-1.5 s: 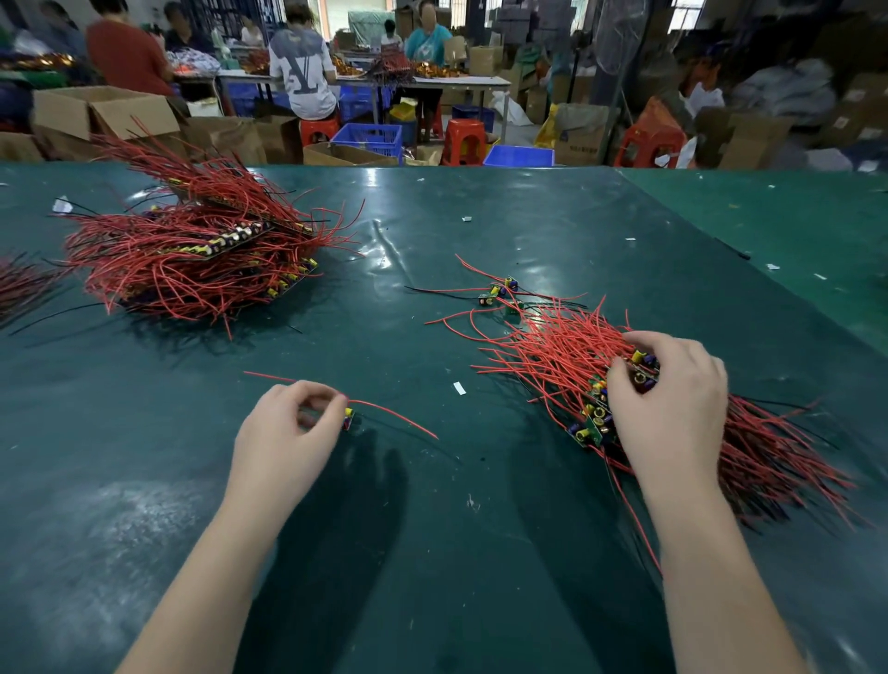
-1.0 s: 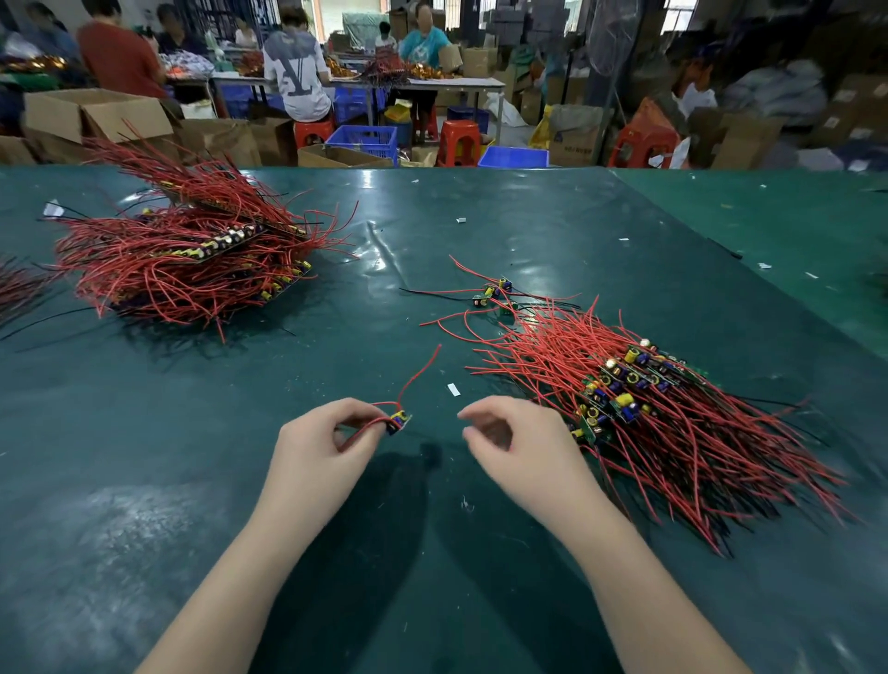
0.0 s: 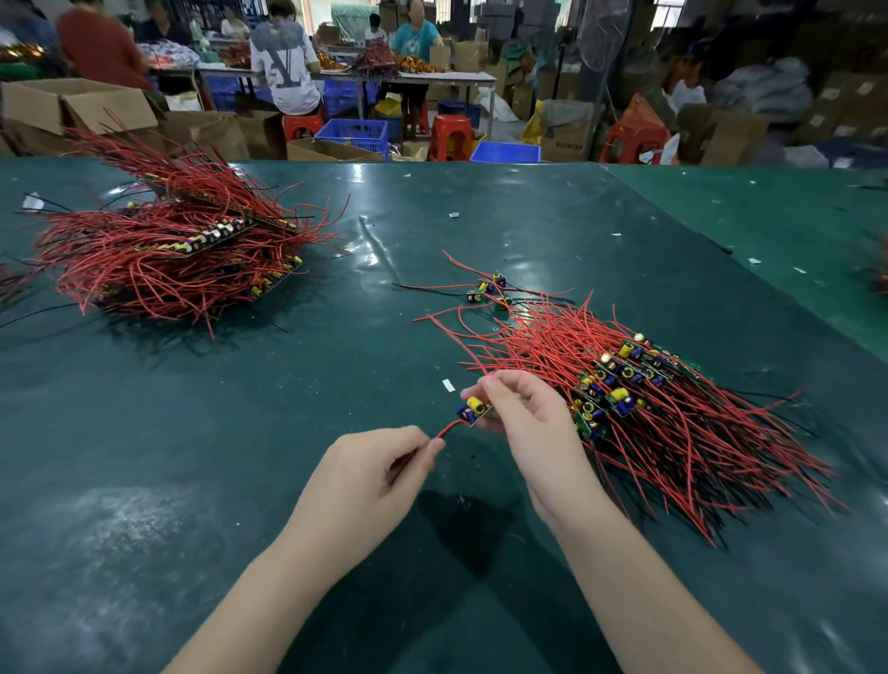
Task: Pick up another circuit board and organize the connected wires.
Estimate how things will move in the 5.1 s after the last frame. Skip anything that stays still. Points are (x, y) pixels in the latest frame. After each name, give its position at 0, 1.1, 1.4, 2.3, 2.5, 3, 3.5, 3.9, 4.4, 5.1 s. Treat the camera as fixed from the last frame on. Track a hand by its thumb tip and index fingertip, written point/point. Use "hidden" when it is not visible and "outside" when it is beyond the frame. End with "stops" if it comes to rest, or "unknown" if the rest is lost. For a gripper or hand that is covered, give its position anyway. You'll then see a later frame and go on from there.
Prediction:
small circuit board with red and black wires: (473, 410) (429, 428) (434, 434) (422, 432) (433, 450) (431, 442) (438, 451) (434, 446) (434, 443) (440, 457)
left hand: (438, 441)/(413, 477) (428, 435)/(432, 427) (425, 440)/(433, 439) (426, 436)/(425, 430) (429, 450)/(437, 448) (427, 439)/(440, 439) (437, 448)/(444, 449) (429, 446)/(440, 444) (428, 444)/(437, 445) (445, 464)/(446, 458)
right hand: (484, 379)/(474, 383) (439, 419)/(445, 407) (442, 427)/(451, 415) (458, 405)/(476, 421) (461, 405)/(480, 425) (452, 437)/(459, 423) (450, 437)/(454, 429) (467, 409)/(462, 408) (478, 393)/(472, 399) (461, 418)/(459, 420)

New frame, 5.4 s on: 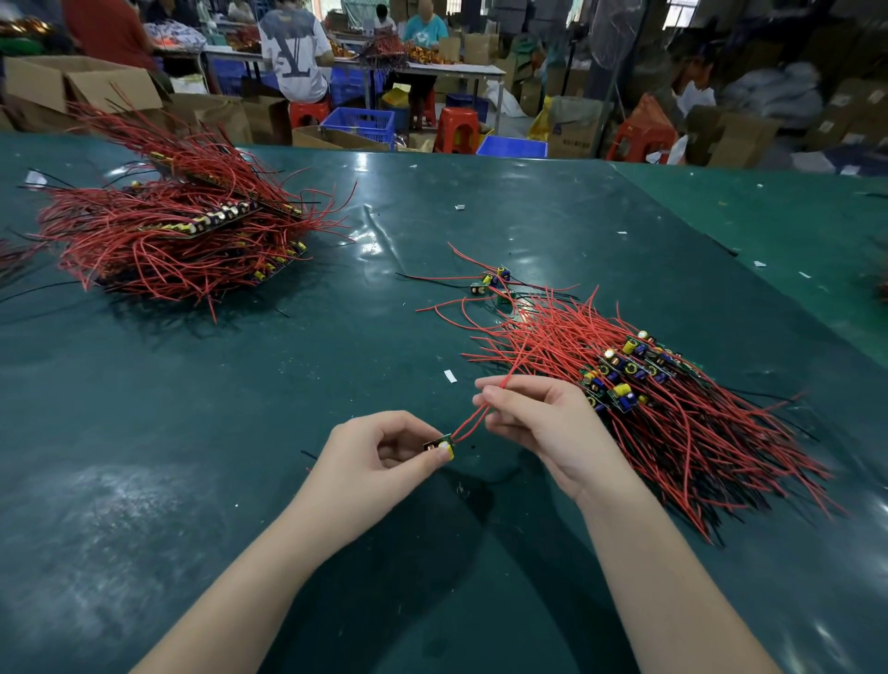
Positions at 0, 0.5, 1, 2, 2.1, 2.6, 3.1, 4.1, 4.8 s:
small circuit board with red and black wires: (440, 447) (436, 447) (430, 447) (424, 422) (423, 421) (433, 435) (418, 453) (414, 467) (414, 478)
left hand: (447, 454)/(445, 449) (440, 453)/(440, 450) (435, 451)/(436, 448) (417, 420)/(440, 403) (418, 420)/(441, 402) (428, 434)/(448, 421) (430, 431)/(444, 441) (441, 427)/(451, 467) (434, 421)/(471, 459)
right hand: (482, 391)/(474, 388) (501, 385)/(486, 389) (515, 372)/(497, 381) (472, 412)/(458, 385) (459, 431)/(446, 400) (454, 419)/(453, 406) (452, 413)/(446, 404) (467, 380)/(449, 377) (478, 381)/(459, 368)

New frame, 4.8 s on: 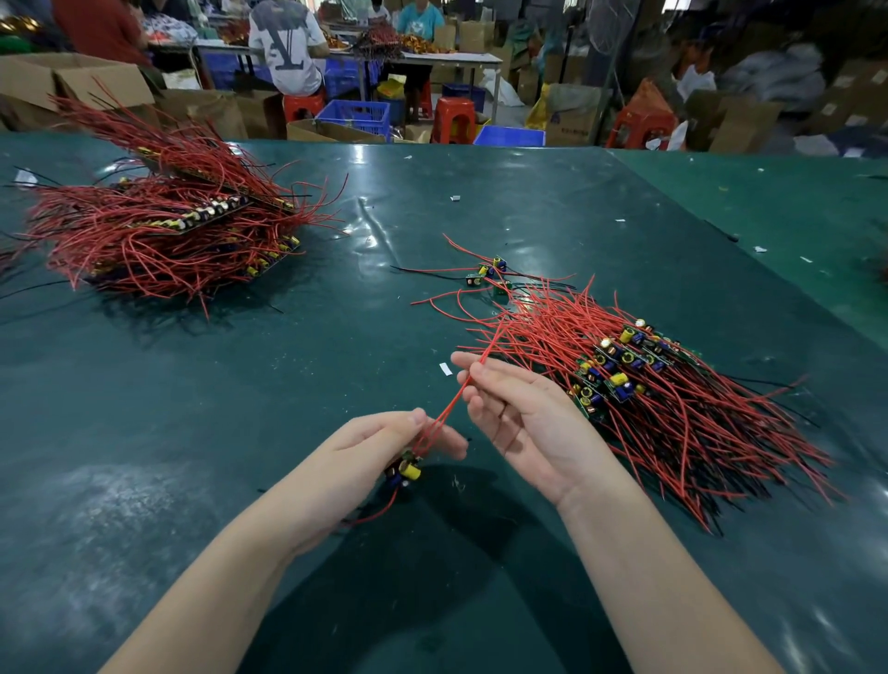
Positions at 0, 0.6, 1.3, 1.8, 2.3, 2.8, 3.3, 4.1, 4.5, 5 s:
small circuit board with red and black wires: (405, 471) (408, 478) (414, 481) (402, 480) (397, 473) (403, 469) (440, 442) (460, 424) (450, 397) (442, 403)
left hand: (424, 413)/(463, 451) (437, 425)/(460, 462) (445, 432)/(478, 451) (443, 428)/(467, 450) (435, 424)/(455, 451) (439, 433)/(459, 441) (452, 454)/(465, 471) (443, 436)/(464, 459) (433, 415)/(465, 450) (442, 421)/(457, 452)
right hand: (468, 372)/(449, 359) (473, 361)/(463, 357) (463, 381)/(449, 387) (458, 375)/(447, 378) (469, 375)/(449, 376) (479, 355)/(460, 368) (531, 328)/(516, 333) (564, 321)/(544, 326) (505, 335)/(469, 356) (447, 400)/(428, 384)

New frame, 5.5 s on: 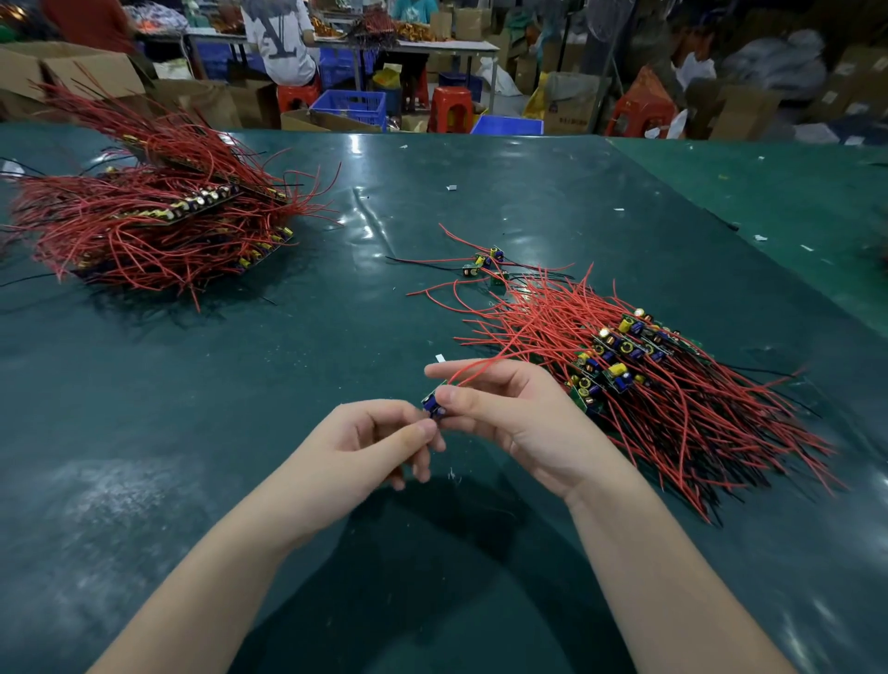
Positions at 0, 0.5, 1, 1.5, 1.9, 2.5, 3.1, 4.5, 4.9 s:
small circuit board with red and black wires: (436, 403) (442, 401) (441, 393) (442, 397) (444, 392) (463, 370) (482, 360) (554, 299) (610, 325)
left hand: (442, 422)/(446, 454) (433, 423)/(443, 454) (427, 415)/(444, 437) (419, 419)/(436, 438) (411, 417)/(430, 436) (412, 410)/(428, 425) (403, 405)/(419, 428) (387, 380)/(414, 424) (396, 393)/(415, 434)
right hand: (442, 397)/(424, 374) (450, 386)/(430, 383) (448, 376)/(425, 370) (450, 398)/(433, 392) (446, 395)/(435, 382) (476, 368)/(455, 363) (488, 355)/(482, 358) (543, 296)/(555, 244) (605, 336)/(608, 317)

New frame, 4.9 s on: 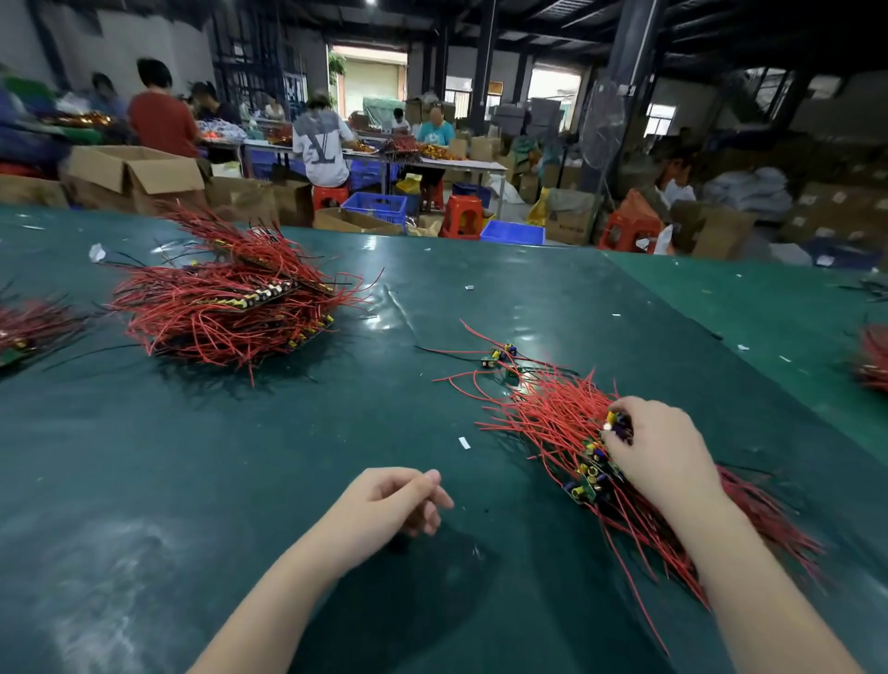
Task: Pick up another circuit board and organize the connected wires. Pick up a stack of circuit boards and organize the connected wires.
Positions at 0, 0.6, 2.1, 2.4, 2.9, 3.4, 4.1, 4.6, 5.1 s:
stack of circuit board strips with red wires: (228, 311) (228, 311) (228, 314) (217, 322) (206, 341) (216, 406) (226, 455) (255, 470) (297, 498)
tangled bundle of red-wired circuit boards: (250, 256) (250, 256) (250, 256) (252, 264) (245, 275) (243, 308) stops
left hand: (436, 472)/(451, 510) (375, 450)/(400, 452) (180, 324)/(180, 333) (193, 334)/(189, 345) (225, 361)/(209, 383) (265, 443)/(240, 474) (286, 501)/(275, 538) (342, 486)/(344, 530) (396, 531)/(401, 576)
right hand: (612, 432)/(614, 414) (412, 445)/(419, 416) (416, 471)/(417, 457) (415, 463)/(415, 453) (414, 460)/(416, 451) (416, 450)/(415, 440) (416, 453)/(416, 442) (392, 465)/(380, 476) (385, 499)/(376, 500)

